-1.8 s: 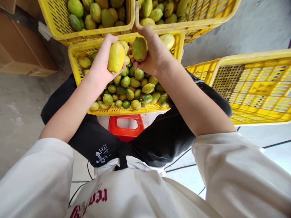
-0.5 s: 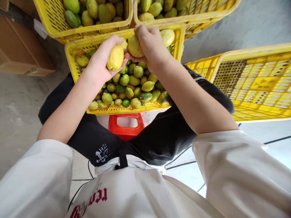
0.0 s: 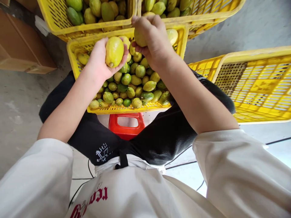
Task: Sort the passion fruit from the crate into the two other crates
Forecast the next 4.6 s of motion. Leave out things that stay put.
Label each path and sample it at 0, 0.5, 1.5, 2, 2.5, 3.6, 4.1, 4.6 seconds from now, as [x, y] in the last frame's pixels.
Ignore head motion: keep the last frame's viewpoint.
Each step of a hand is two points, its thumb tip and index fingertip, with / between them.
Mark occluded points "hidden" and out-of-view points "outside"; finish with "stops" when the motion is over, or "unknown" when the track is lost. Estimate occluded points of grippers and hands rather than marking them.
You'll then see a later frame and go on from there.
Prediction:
yellow oval fruit: [114, 51] [119, 50] [120, 47] [115, 55] [117, 58] [119, 50] [115, 47] [119, 50]
olive-green round fruit: [141, 36] [139, 38] [140, 36] [142, 35] [145, 34] [139, 45] [144, 42] [142, 49]
left hand: [111, 32]/[118, 29] [116, 32]/[119, 36] [112, 37]/[119, 27] [115, 35]/[113, 35] [120, 36]/[118, 41] [117, 27]/[124, 34] [121, 18]/[121, 24] [117, 22]/[126, 35]
right hand: [135, 17]/[140, 22] [146, 17]/[139, 28] [145, 16]/[133, 28] unknown

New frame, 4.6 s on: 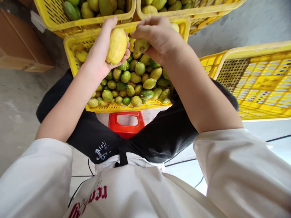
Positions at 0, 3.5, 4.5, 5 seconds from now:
yellow oval fruit: [117, 46] [116, 55] stops
olive-green round fruit: [141, 44] [139, 41] [136, 38] [136, 44]
left hand: [115, 15]/[125, 30] [120, 36]/[118, 37] [115, 30]/[117, 33] [113, 33]/[119, 36]
right hand: [128, 35]/[141, 26] [138, 23]/[133, 31] [124, 17]/[133, 28] [124, 23]/[130, 32]

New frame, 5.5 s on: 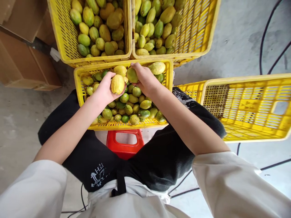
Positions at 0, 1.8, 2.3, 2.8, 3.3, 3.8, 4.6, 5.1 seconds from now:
yellow oval fruit: [117, 84] [114, 81] [115, 81] [115, 89] [114, 109] [112, 118] [113, 120] [116, 118]
olive-green round fruit: hidden hidden [131, 75] [136, 84] [138, 102] [138, 112] [137, 116] [136, 114]
left hand: [116, 71]/[121, 72] [113, 61]/[116, 68] [118, 64]/[120, 67] [113, 63]/[120, 72] [108, 93]/[113, 100] [116, 110]/[112, 112] [119, 114]/[115, 116] [115, 110]/[118, 112]

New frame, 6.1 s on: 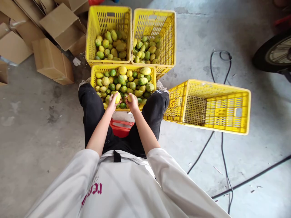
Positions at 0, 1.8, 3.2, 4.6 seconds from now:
left hand: [118, 91]/[117, 93] [114, 86]/[118, 84] unknown
right hand: [127, 90]/[129, 95] [130, 98]/[130, 96] [124, 95]/[128, 87] [145, 70]/[149, 71]

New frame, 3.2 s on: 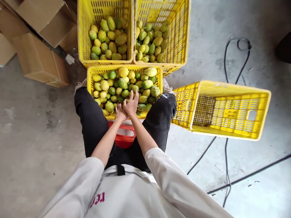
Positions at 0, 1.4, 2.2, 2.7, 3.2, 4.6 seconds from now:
large pale yellow oblong fruit: [151, 71] [150, 71] [119, 103] [118, 107] [118, 112] hidden
right hand: [125, 100]/[130, 91] [149, 68]/[152, 70] [118, 106]/[120, 105] [132, 102]/[131, 103] [129, 102]/[131, 102] [132, 101]/[134, 103]

